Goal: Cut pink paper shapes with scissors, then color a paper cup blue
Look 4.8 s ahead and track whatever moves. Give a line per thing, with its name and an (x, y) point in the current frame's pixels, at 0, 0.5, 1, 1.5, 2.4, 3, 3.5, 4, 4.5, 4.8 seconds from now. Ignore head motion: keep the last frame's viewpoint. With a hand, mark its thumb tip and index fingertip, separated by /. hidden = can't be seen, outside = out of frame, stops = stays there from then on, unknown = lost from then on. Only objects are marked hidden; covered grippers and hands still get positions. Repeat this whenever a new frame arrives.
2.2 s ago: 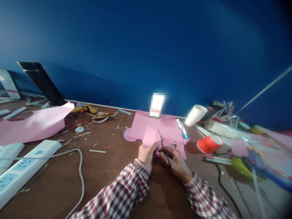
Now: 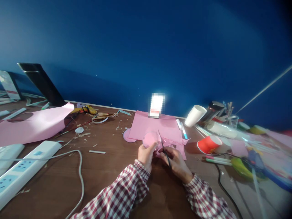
black-handled scissors: (165, 151) (165, 151) (165, 150) (165, 150) (165, 150) (167, 147) (172, 144) (165, 157) (166, 146) (164, 146)
small rounded pink paper piece: (151, 139) (151, 139) (151, 138) (152, 138) (152, 138) (151, 137) (145, 129) (159, 139) (149, 131) (151, 133)
left hand: (159, 141)/(158, 143) (159, 141)/(158, 142) (159, 141)/(157, 143) (158, 140)/(156, 143) (159, 142)/(158, 143) (159, 140)/(156, 141) (148, 133)/(144, 136) (160, 143)/(164, 147) (154, 135)/(152, 138) (155, 136)/(153, 139)
right hand: (160, 153)/(158, 153) (160, 153)/(159, 154) (160, 153)/(160, 155) (160, 154)/(159, 155) (160, 154)/(160, 154) (162, 150)/(162, 148) (167, 147)/(173, 142) (162, 161)/(159, 158) (164, 150)/(165, 146) (160, 153)/(161, 147)

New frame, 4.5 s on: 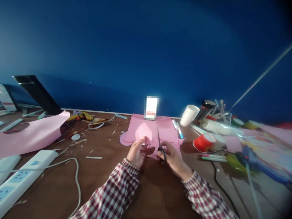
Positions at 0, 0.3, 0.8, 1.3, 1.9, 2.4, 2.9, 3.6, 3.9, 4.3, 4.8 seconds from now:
black-handled scissors: (161, 147) (159, 147) (169, 143) (166, 145) (169, 144) (161, 147) (157, 150) stops
small rounded pink paper piece: (144, 133) (146, 135) (157, 146) (155, 150) (156, 147) (147, 140) stops
left hand: (148, 137)/(147, 140) (150, 138)/(148, 141) (161, 149)/(159, 149) (151, 139)/(153, 141) (162, 148)/(160, 148) (152, 141)/(149, 140) stops
right hand: (159, 152)/(160, 147) (155, 154)/(156, 148) (163, 146)/(164, 140) (159, 152)/(162, 142) (161, 148)/(166, 142) (157, 152)/(156, 145) (154, 155)/(151, 150) stops

